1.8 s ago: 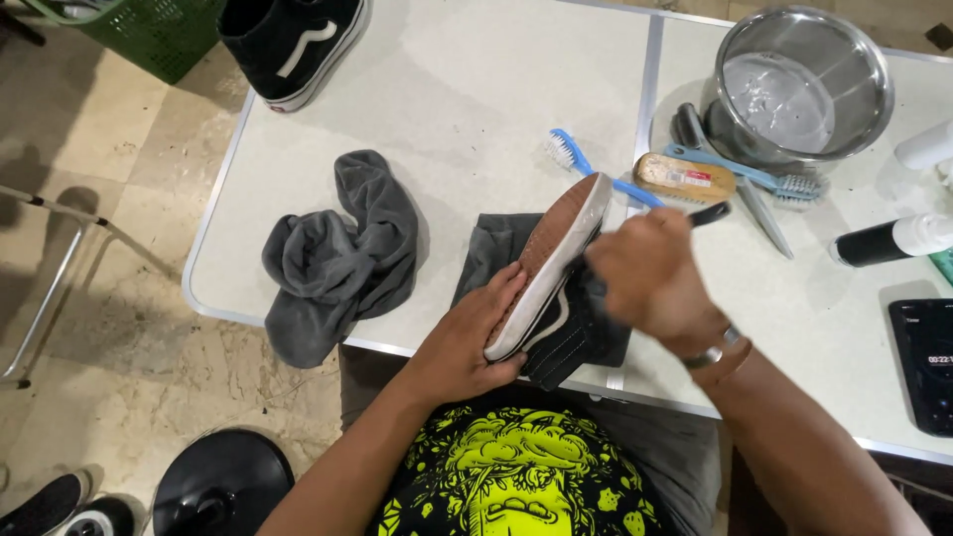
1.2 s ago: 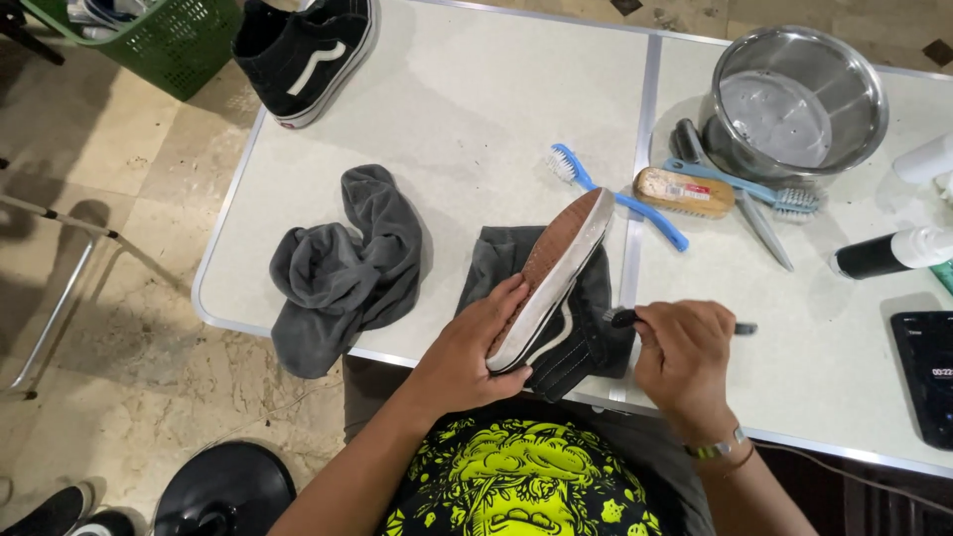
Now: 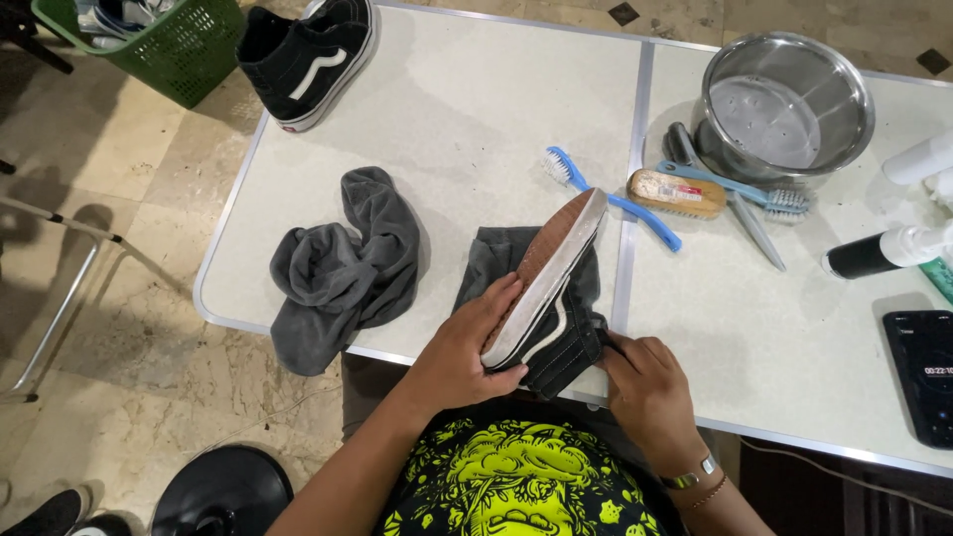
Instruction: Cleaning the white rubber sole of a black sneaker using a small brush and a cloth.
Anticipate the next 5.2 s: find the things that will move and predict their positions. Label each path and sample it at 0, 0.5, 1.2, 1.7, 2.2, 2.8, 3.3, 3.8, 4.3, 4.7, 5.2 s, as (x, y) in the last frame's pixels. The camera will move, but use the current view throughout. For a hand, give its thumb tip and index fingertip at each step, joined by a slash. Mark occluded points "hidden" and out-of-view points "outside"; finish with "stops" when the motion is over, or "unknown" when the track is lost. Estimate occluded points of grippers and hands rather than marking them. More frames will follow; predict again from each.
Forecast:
small black brush: (637, 360) (635, 358) (631, 356) (636, 358) (632, 360) (637, 357) (630, 354) (639, 360) (663, 351) (651, 338) (634, 358)
right hand: (612, 356)/(598, 354) (623, 349)/(604, 356) (604, 344)/(613, 342) (604, 357)/(606, 340) (602, 351)/(607, 358) (621, 348)/(598, 342) (610, 352)/(606, 335) (620, 353)/(617, 353) (637, 345)/(635, 338) (630, 332)/(630, 322) (585, 369)/(606, 341)

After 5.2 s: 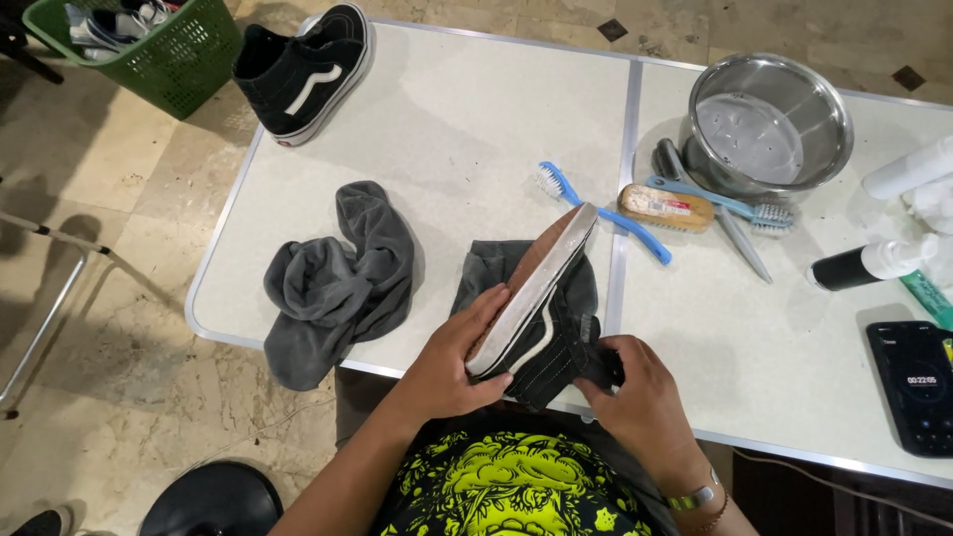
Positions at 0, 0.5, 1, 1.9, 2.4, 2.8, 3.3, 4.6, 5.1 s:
small black brush: (625, 368) (628, 364) (666, 329) (674, 321) (672, 324) (672, 326) (667, 325) (591, 291) (619, 279)
left hand: (511, 377)/(506, 289) (510, 379)/(507, 293) (512, 386)/(504, 292) (514, 385)/(506, 292) (515, 386)/(505, 293) (523, 403)/(503, 291) stops
right hand: (577, 380)/(597, 351) (612, 365)/(602, 342) (654, 321)/(652, 312) (655, 312)/(663, 310) (652, 310)/(657, 313) (648, 312)/(652, 316) (641, 310)/(649, 315) (557, 285)/(571, 303) (588, 292)/(585, 313)

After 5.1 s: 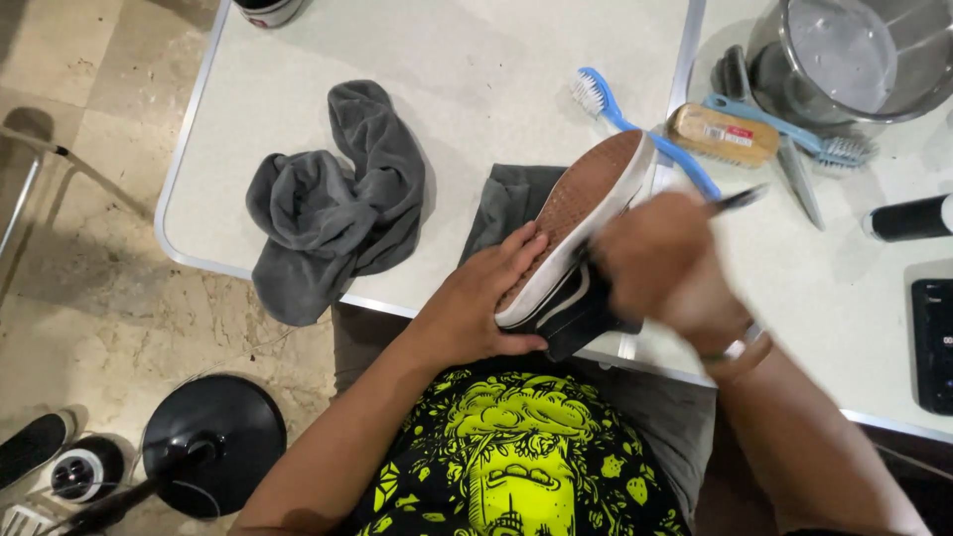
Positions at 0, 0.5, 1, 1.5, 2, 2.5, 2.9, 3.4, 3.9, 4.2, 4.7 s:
black sneaker with white rubber sole: (573, 250) (576, 244) (578, 248) (573, 251) (570, 249) (568, 242) (571, 247) (570, 245) (574, 231) (572, 234) (567, 238)
small black brush: (670, 223) (684, 214) (700, 219) (653, 257) (641, 255) (668, 214) (643, 249) (647, 224) (604, 275) (600, 269) (637, 231)
right hand: (631, 236)/(624, 259) (634, 224)/(628, 230) (678, 251)/(701, 270) (610, 274)/(603, 294) (605, 277)/(605, 294) (569, 307)/(582, 321) (579, 303)/(588, 322) (588, 275)/(593, 298) (618, 239)/(642, 258) (584, 257)/(582, 278) (589, 246)/(584, 278)

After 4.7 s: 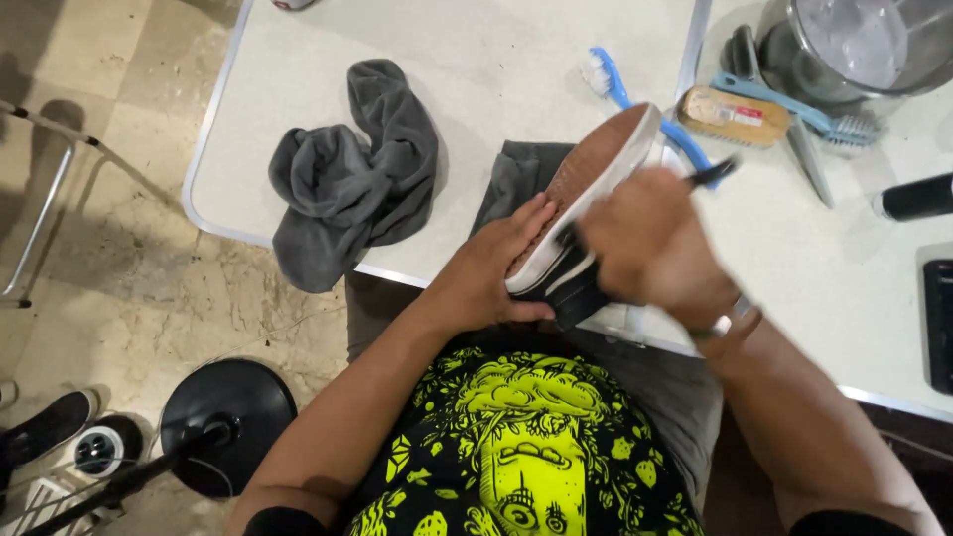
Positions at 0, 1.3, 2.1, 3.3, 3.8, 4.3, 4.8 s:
small black brush: (648, 203) (618, 243) (621, 248) (614, 252) (642, 226) (661, 191) (608, 241)
right hand: (599, 218)/(593, 250) (585, 260)/(573, 268) (564, 272)/(600, 286) (627, 223)/(650, 247) (574, 281)/(576, 288) (588, 261)/(600, 276) (569, 265)/(581, 280)

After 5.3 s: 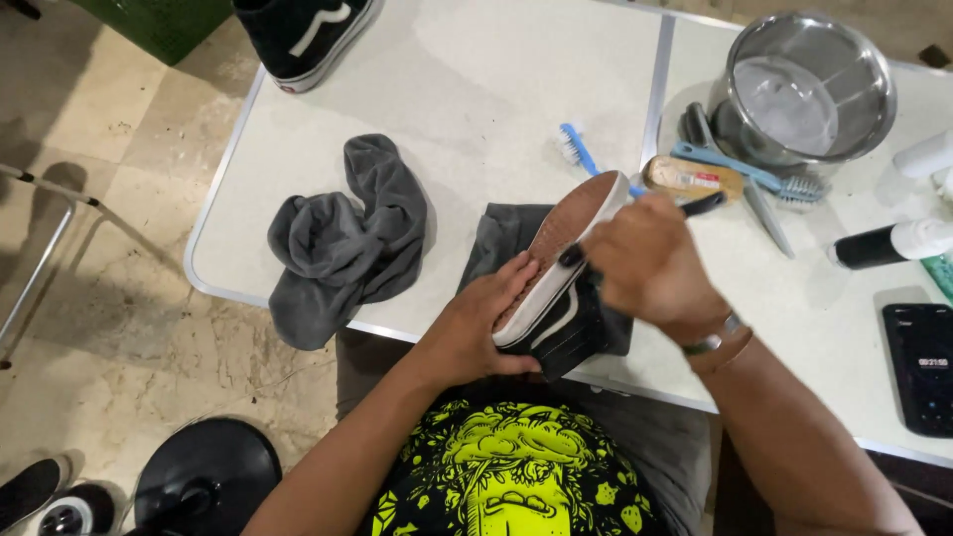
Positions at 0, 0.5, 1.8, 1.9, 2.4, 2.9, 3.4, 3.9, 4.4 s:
small black brush: (643, 228) (609, 262) (667, 225) (655, 252) (634, 270) (631, 273) (695, 209) (673, 250) (692, 198)
right hand: (608, 234)/(598, 250) (562, 319)/(568, 319) (662, 234)/(669, 248) (629, 261)/(633, 277) (594, 271)/(591, 273) (573, 305)/(566, 310) (652, 217)/(632, 236) (622, 265)/(615, 282) (641, 232)/(628, 237)

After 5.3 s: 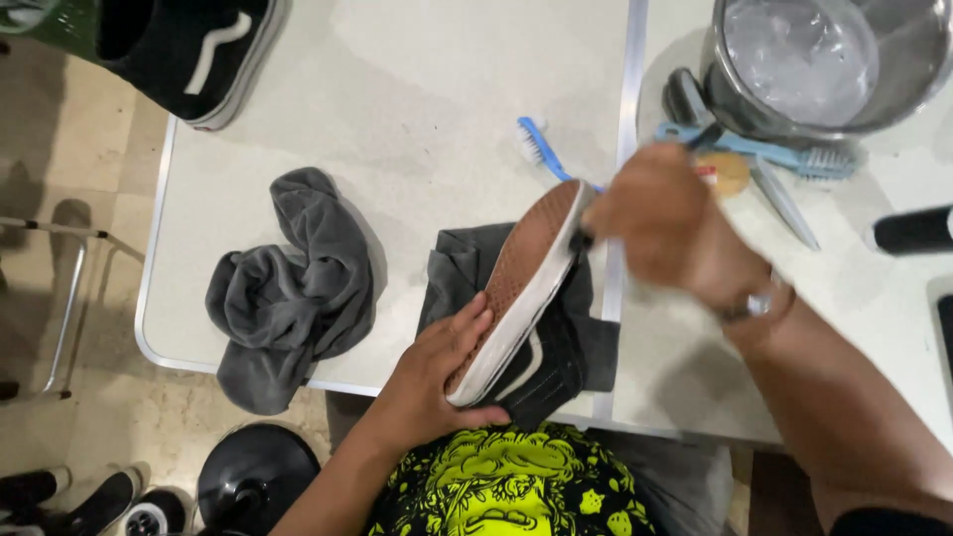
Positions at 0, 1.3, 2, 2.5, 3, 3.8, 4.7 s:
small black brush: (649, 186) (654, 177) (664, 136) (661, 141) (688, 190) (669, 247) (618, 294)
right hand: (636, 197)/(621, 227) (632, 178)/(612, 208) (642, 165)/(613, 176) (633, 177)/(623, 200) (642, 176)/(639, 185) (609, 221)/(612, 237) (579, 291)/(560, 302)

